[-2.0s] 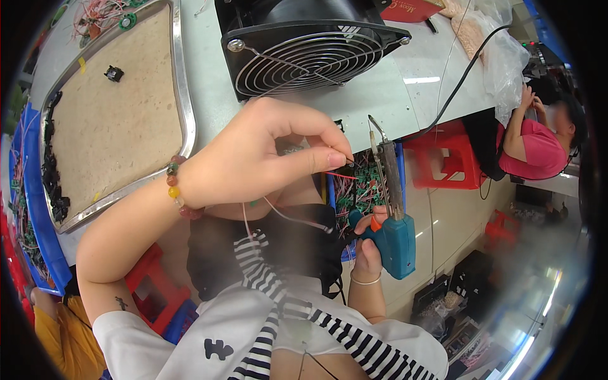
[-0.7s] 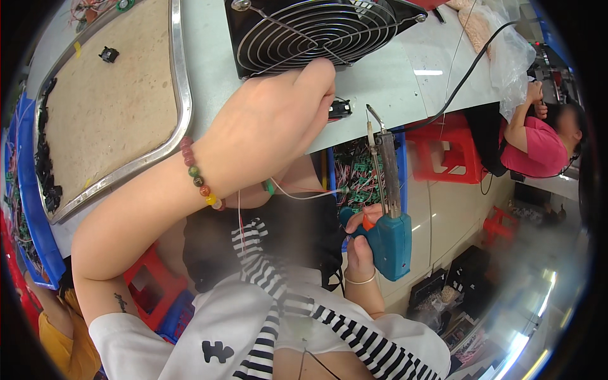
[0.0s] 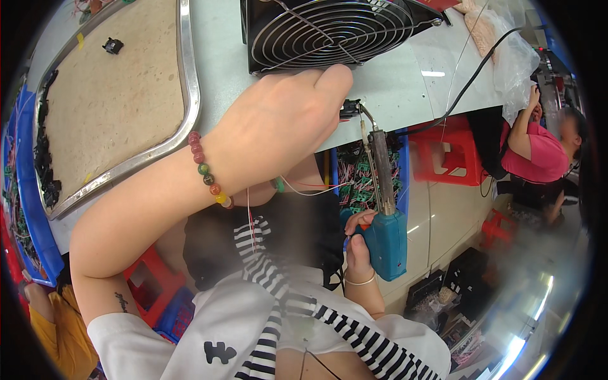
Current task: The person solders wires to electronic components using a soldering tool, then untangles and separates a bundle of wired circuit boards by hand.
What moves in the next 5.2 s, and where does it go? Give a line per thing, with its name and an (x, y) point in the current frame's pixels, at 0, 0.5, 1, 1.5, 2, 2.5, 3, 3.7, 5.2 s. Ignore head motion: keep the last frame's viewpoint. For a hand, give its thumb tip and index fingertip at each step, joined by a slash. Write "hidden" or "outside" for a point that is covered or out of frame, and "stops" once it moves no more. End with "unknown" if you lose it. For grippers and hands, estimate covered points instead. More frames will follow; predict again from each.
small green circuit board with wires: (279, 184) (280, 185) (280, 185) (282, 185) (283, 186) (282, 185) (280, 184) (312, 167) (314, 167)
left hand: (330, 106)/(327, 98) (330, 107)/(329, 100) (330, 108)/(329, 100) (331, 110)/(328, 101) (331, 110)/(328, 101) (335, 114)/(330, 100) (316, 128)/(331, 107) (318, 112)/(316, 104) (318, 119)/(316, 107)
right hand: (351, 233)/(352, 224) (344, 231)/(350, 222) (346, 229)/(353, 210) (342, 230)/(356, 205) (355, 243)/(376, 202) (361, 241)/(380, 201) (364, 240)/(384, 201) (368, 243)/(381, 204) (358, 229)/(365, 219)

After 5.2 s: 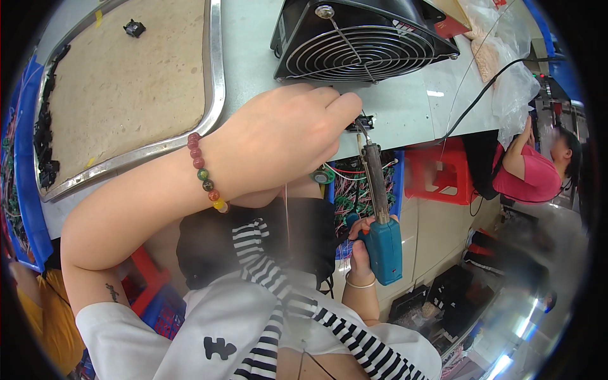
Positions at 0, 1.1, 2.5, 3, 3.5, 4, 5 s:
right hand: (355, 238)/(361, 228) (355, 235)/(360, 210) (358, 245)/(368, 220) (355, 243)/(360, 223) (359, 247)/(367, 216) stops

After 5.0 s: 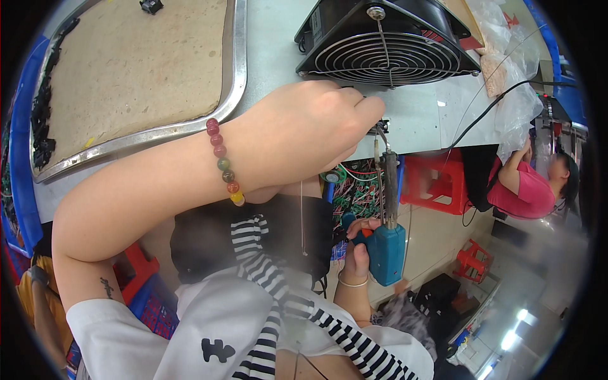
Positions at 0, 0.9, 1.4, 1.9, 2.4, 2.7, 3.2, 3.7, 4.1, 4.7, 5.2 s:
teal soldering gun: (389, 242) (391, 244) (384, 243) (381, 238) (395, 219) (388, 213) (388, 217) (384, 236) (380, 240) (386, 243) (387, 235)
small green circuit board with wires: hidden (335, 176) (337, 173) (348, 180) hidden hidden hidden hidden hidden hidden hidden
small black plastic component: (151, 5) (151, 5) (151, 5) (151, 5) (151, 5) (151, 5) (151, 5) (172, 12) (249, 82) (321, 127) (344, 121)
right hand: (357, 248)/(367, 223) (362, 252)/(374, 219) (367, 252)/(375, 218) (373, 240)/(376, 220) (370, 239)/(381, 206) (365, 236)/(375, 201) (364, 237)/(380, 205) (368, 244)/(382, 216) (369, 243)/(379, 220) (374, 245)/(383, 221) (369, 239)/(381, 214)

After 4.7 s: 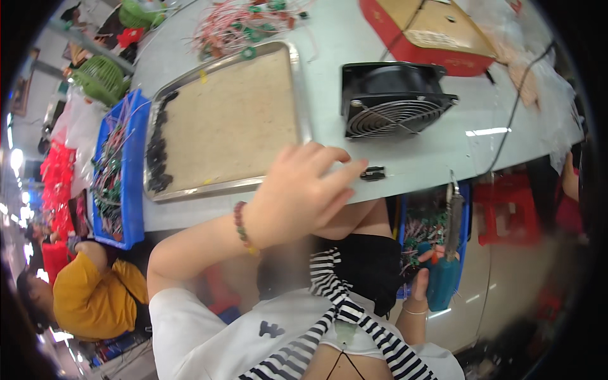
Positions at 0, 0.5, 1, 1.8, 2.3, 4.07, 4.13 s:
teal soldering gun: (445, 274) (442, 268) (439, 269) (443, 273) (461, 227) (461, 132) (461, 132)
small black plastic component: (373, 174) (393, 167) stops
small black plastic component: hidden (173, 96) (233, 127) hidden hidden (373, 174) (373, 174)
left hand: (331, 185)/(350, 161) (172, 99)/(170, 94) (238, 133)/(227, 128) (396, 172)/(398, 163) (393, 179)/(402, 166) (260, 324)/(269, 318) (262, 319)/(270, 313)
right hand: (425, 270)/(437, 250) (421, 265)/(434, 243) (420, 269)/(434, 245) (422, 269)/(430, 258) (442, 229)/(461, 217) (383, 343)/(375, 332) (381, 342)/(373, 330)

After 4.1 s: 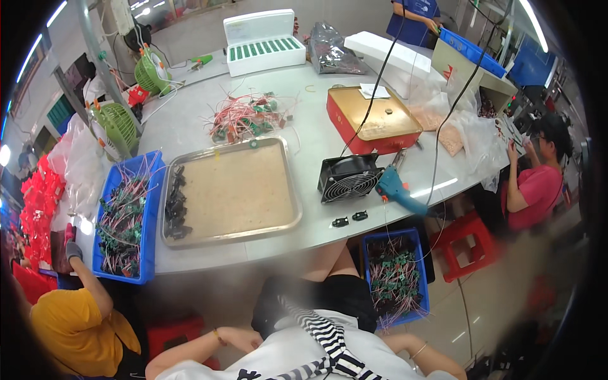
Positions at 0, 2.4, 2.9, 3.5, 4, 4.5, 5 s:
left hand: (259, 360)/(264, 356) (250, 350)/(244, 347) (257, 152)/(253, 139) (207, 148)/(206, 138) (211, 158)/(212, 163) (205, 151)/(212, 156) (200, 149)/(208, 154)

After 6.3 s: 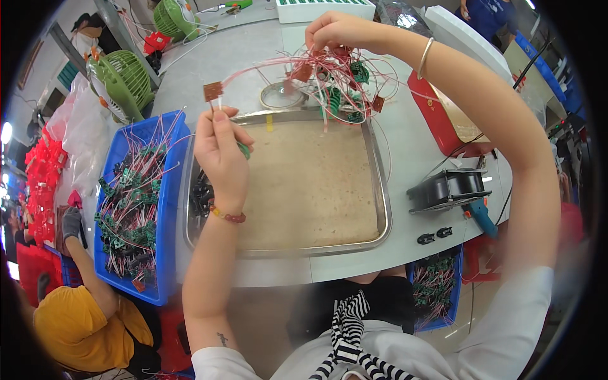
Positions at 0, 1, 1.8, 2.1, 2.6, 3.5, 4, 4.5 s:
tangled bundle of wired circuit boards: (334, 81) (310, 174) (307, 176) (305, 171) (305, 167) (303, 168) stops
left hand: (219, 111)/(236, 113) (238, 115)/(243, 130) (282, 182)/(282, 162) (295, 183)/(296, 180) (296, 174)/(297, 172) (287, 177)/(287, 174) (295, 181)/(295, 177) (292, 185)/(301, 179)
right hand: (317, 49)/(320, 55) (353, 161)/(334, 143) (337, 192)/(336, 180) (336, 191)/(336, 185) (324, 198)/(333, 191) (330, 195)/(330, 187) (322, 193)/(325, 186) (319, 191)/(325, 183)

